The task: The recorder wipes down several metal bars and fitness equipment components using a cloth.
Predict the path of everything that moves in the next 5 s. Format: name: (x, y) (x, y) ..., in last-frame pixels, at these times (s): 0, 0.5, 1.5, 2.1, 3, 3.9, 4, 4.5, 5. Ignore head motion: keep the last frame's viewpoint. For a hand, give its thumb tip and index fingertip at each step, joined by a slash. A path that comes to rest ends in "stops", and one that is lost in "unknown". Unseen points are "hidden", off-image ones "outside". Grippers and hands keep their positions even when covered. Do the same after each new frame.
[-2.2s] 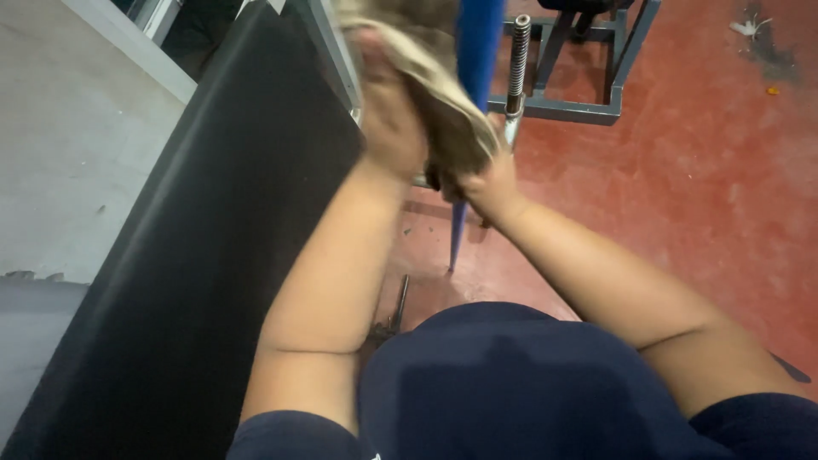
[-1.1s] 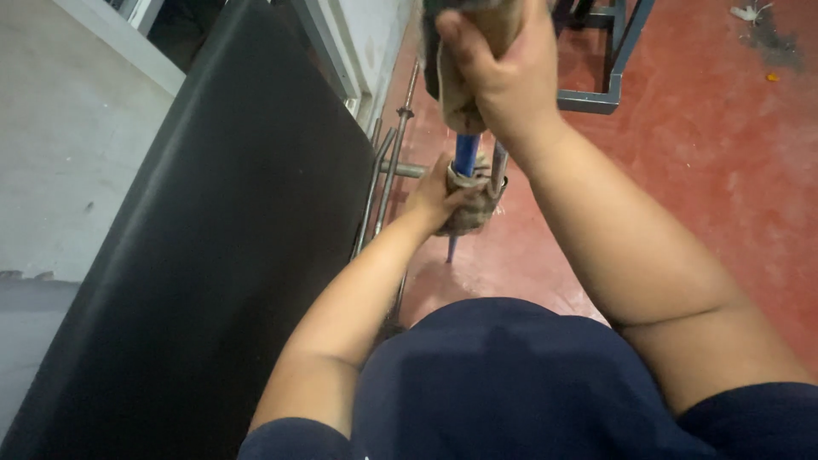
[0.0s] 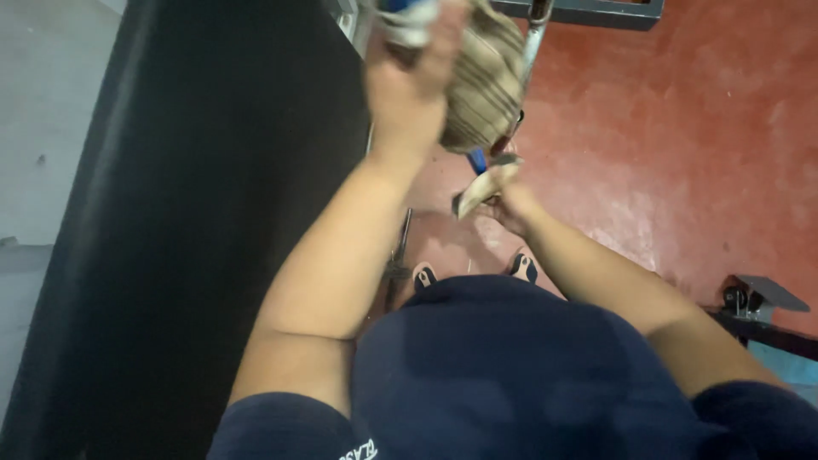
blue pole: (458, 121) (514, 159) (526, 152) (539, 116) (532, 100) (605, 119) (589, 125) (558, 102) (577, 98)
beige plaid cloth: (476, 77) (484, 148) (513, 125) (528, 79) (549, 96) (529, 51) outside (614, 47) (591, 116)
beige cloth with dark gray side: (486, 185) (581, 167) (545, 141) (559, 109) (580, 144) (658, 26) (633, 42) (553, 169) outside
left hand: (458, 35)/(446, 16) (441, 124)/(455, 119) (510, 107)/(516, 85) (498, 59)/(512, 51) (582, 51)/(568, 36) (507, 10)/(510, 12) outside outside (641, 46)/outside
right hand: (487, 184)/(482, 179) (599, 156)/(586, 148) (519, 158)/(541, 124) (525, 123)/(552, 78) (582, 133)/(572, 125) outside (598, 25)/outside (558, 138)/(553, 110) outside

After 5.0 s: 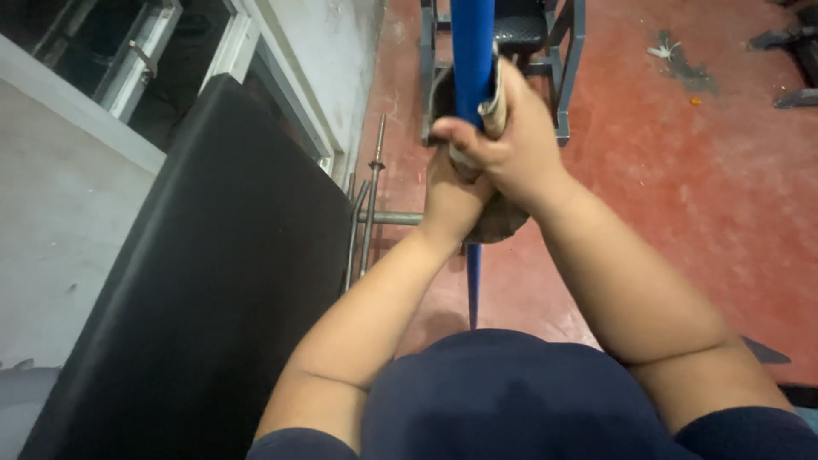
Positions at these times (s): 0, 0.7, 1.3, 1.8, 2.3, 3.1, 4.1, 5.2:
blue pole: (474, 204) (483, 210) (502, 193) (491, 192) (490, 205) (570, 200) (724, 259) outside
beige plaid cloth: (492, 211) (505, 197) (472, 209) (457, 85) (531, 140) (601, 201) (695, 262) outside
beige cloth with dark gray side: (476, 109) (506, 52) (521, 93) (500, 166) (486, 224) (633, 88) (803, 207) outside
left hand: (503, 159)/(488, 131) (515, 161)/(498, 137) (449, 178)/(462, 167) (394, 62)/(461, 39) (560, 112)/(519, 58) (635, 175)/(614, 117) (737, 265)/(741, 221) outside
right hand: (433, 132)/(463, 67) (515, 92)/(499, 83) (486, 86)/(525, 42) (472, 157)/(497, 109) (456, 181)/(485, 119) (633, 130)/(674, 51) (756, 198)/outside outside

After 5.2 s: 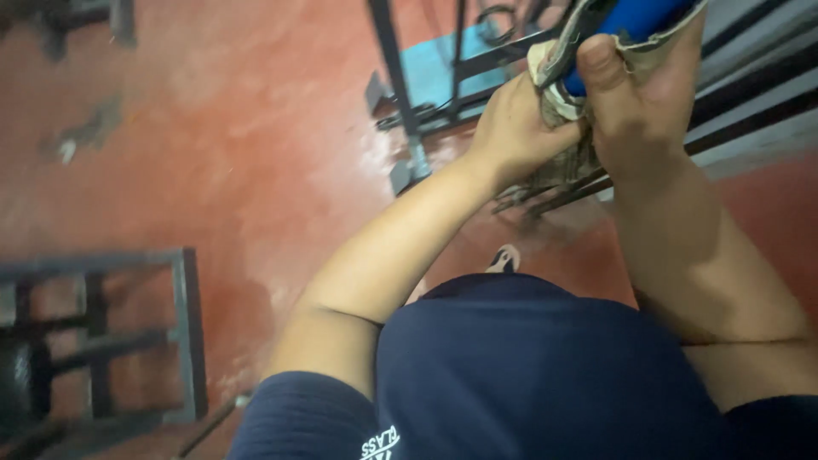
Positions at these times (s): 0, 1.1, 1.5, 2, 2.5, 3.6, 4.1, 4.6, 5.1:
blue pole: (575, 87) (701, 140) (653, 161) (638, 174) (638, 174) (638, 174) hidden hidden hidden
beige plaid cloth: (560, 115) (707, 105) (691, 115) (659, 141) (657, 195) outside outside outside outside
beige cloth with dark gray side: (626, 38) outside (734, 114) (737, 167) (716, 237) outside outside outside outside
left hand: (584, 123)/(568, 67) (707, 135)/(740, 81) (701, 128)/(724, 88) (691, 106)/(704, 107) (702, 150)/(713, 170) outside outside outside outside
right hand: (588, 53)/outside (800, 60)/outside (703, 105)/(788, 83) (748, 158)/(766, 151) (706, 217)/(744, 215) outside outside outside outside

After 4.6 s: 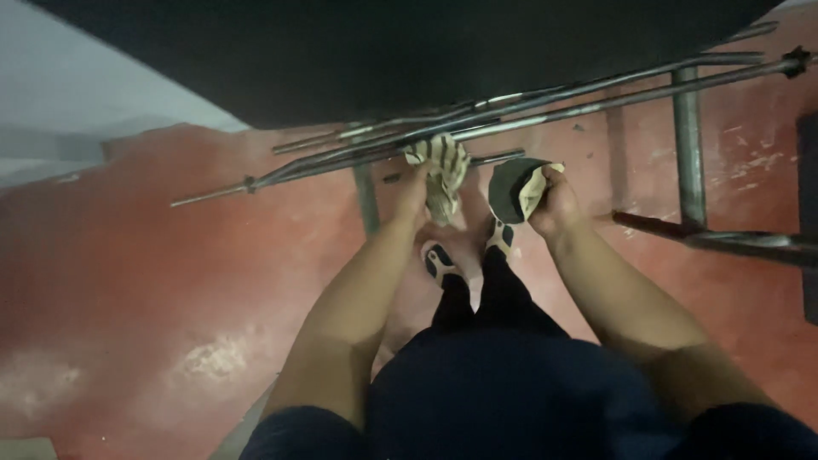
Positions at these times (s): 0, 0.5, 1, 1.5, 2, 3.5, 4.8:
beige plaid cloth: (441, 169) (455, 143) (475, 130) (472, 156) (492, 174) outside outside
beige cloth with dark gray side: (519, 188) (517, 162) (508, 131) (517, 150) (543, 157) hidden outside
straight dark metal barbell bar: (492, 128) (492, 128) (484, 132) (490, 155) (512, 169) outside outside
left hand: (428, 162)/(438, 163) (453, 145)/(441, 142) (468, 148)/(465, 130) (454, 168)/(459, 147) (481, 182)/(479, 165) outside outside
right hand: (543, 168)/(525, 161) (549, 148)/(530, 140) (525, 107)/(503, 99) (534, 128)/(518, 123) (566, 133)/(556, 139) unknown

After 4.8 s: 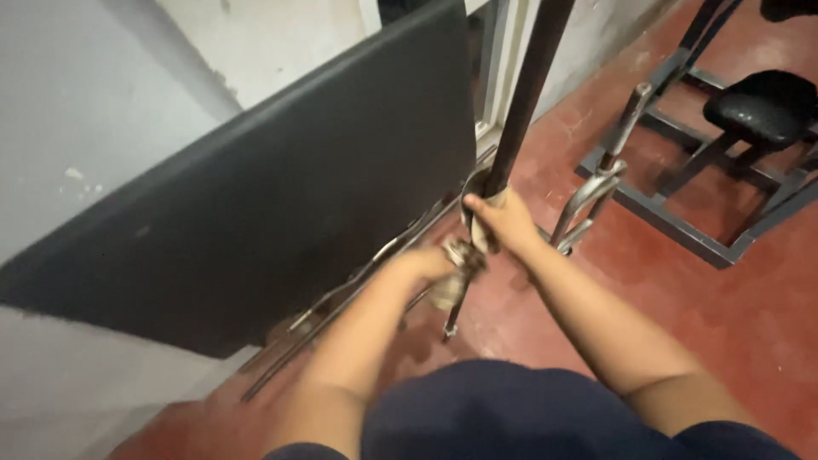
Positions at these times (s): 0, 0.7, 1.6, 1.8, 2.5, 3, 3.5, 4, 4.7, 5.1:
beige plaid cloth: (456, 268) (440, 151) (434, 200) (452, 230) (409, 188) (414, 126) (469, 118) (428, 97) (453, 202) (447, 207)
beige cloth with dark gray side: (483, 215) (455, 254) (548, 153) (486, 134) (478, 122) (447, 224) (451, 228) (487, 214) (443, 104) (437, 121)
straight dark metal barbell bar: (486, 204) (463, 225) (427, 238) (441, 243) (468, 219) (449, 220) (445, 220) (420, 209) (448, 210) (442, 205)
left hand: (470, 264)/(476, 258) (421, 165)/(438, 151) (469, 217)/(456, 189) (479, 233)/(468, 200) (417, 196)/(411, 175) (420, 124)/(414, 68) (536, 118)/(474, 66) (469, 105)/(402, 55) (489, 191)/(445, 162) (479, 199)/(441, 156)
right hand: (468, 202)/(476, 208) (442, 241)/(445, 225) (566, 175)/(540, 160) (538, 121)/(538, 93) (463, 130)/(509, 59) (433, 215)/(457, 169) (433, 231)/(448, 198) (476, 214)/(502, 183) (407, 112)/(452, 49) (401, 134)/(440, 74)

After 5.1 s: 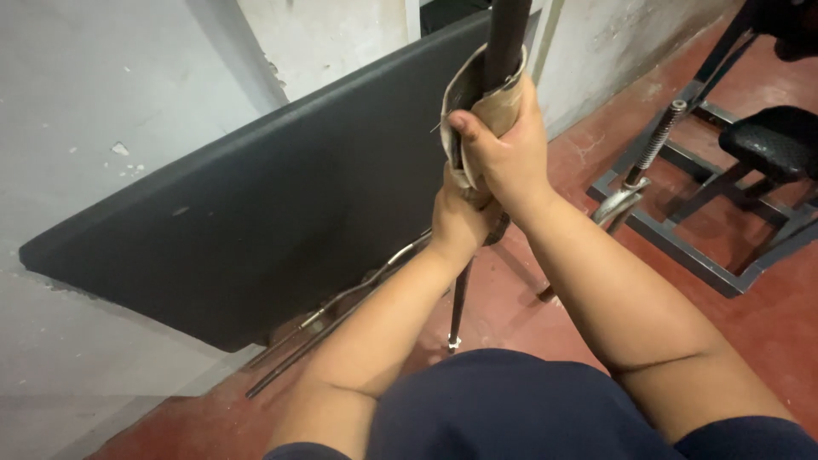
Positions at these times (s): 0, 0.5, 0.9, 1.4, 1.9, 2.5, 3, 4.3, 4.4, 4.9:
beige plaid cloth: (478, 198) (475, 248) (416, 204) (495, 142) (486, 190) (450, 202) (456, 115) (465, 90) (485, 84) (501, 110)
beige cloth with dark gray side: (482, 109) (473, 165) (480, 172) (474, 245) (552, 101) (484, 134) (463, 236) (449, 218) (446, 221) (589, 3)
straight dark metal barbell bar: (477, 192) (478, 200) (482, 207) (475, 209) (472, 199) (483, 202) (462, 200) (461, 193) (457, 190) (467, 203)
left hand: (510, 191)/(474, 151) (490, 225)/(487, 218) (421, 198)/(415, 189) (474, 140)/(456, 102) (500, 183)/(473, 155) (446, 194)/(450, 180) (446, 107)/(444, 77) (464, 53)/(433, 3) (505, 41)/outside (530, 74)/(487, 21)
right hand: (451, 118)/(487, 69) (453, 169)/(482, 133) (461, 174)/(485, 145) (473, 221)/(464, 220) (577, 115)/(534, 128) (487, 138)/(493, 101) (453, 212)/(456, 224) (444, 191)/(444, 162) (453, 206)/(463, 221) outside/(595, 1)

